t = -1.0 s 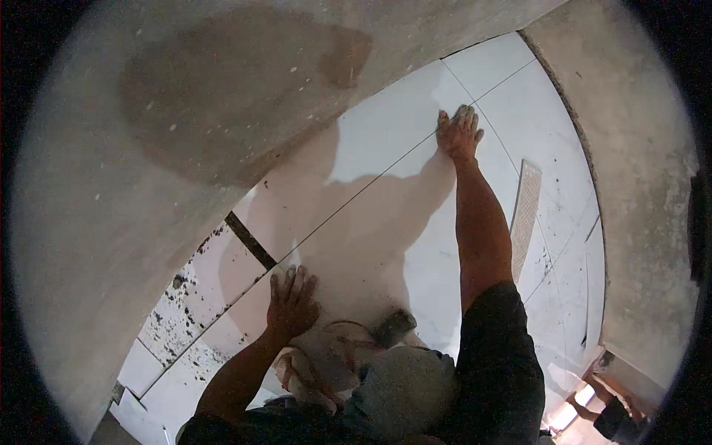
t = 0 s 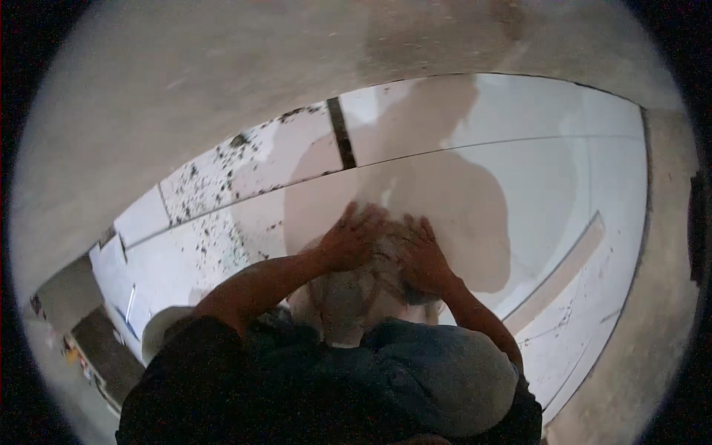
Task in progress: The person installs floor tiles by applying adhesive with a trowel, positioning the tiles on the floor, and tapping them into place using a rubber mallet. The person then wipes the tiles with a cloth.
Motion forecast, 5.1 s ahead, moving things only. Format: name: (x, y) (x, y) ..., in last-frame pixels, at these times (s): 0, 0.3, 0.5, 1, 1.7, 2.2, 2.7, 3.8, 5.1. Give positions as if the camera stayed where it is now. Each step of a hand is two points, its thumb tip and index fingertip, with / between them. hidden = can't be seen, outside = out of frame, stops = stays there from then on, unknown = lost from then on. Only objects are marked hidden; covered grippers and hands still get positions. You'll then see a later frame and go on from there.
left hand: (373, 252)/(379, 220) (368, 245)/(377, 219) (357, 202)/(356, 174) (358, 174)/(351, 169) (348, 171)/(344, 168) (345, 173)/(343, 169) (342, 175)/(343, 170) (253, 283)/(253, 263) (165, 234)/(156, 234)
right hand: (398, 261)/(395, 232) (425, 285)/(445, 259) (419, 306)/(442, 284) (445, 231)/(449, 222) (377, 169)/(380, 165) (376, 176)/(376, 167) (377, 172)/(375, 164) (316, 170)/(325, 146) (189, 213)/(196, 201)

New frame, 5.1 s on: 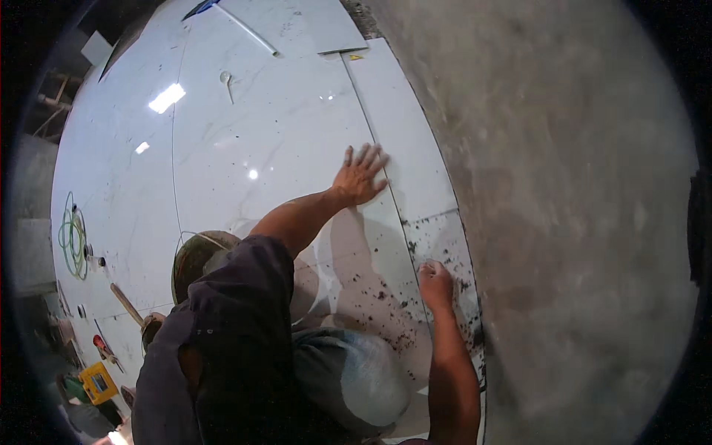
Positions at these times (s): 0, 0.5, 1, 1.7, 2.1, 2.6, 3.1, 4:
left hand: (383, 182)/(380, 155) (342, 238)/(332, 241) (240, 421)/(242, 365) (111, 13)/(111, 38) outside/(147, 3) outside outside outside
right hand: (424, 268)/(429, 266) (464, 335)/(469, 330) (467, 333)/(463, 341) (337, 13)/(349, 23) outside outside outside outside

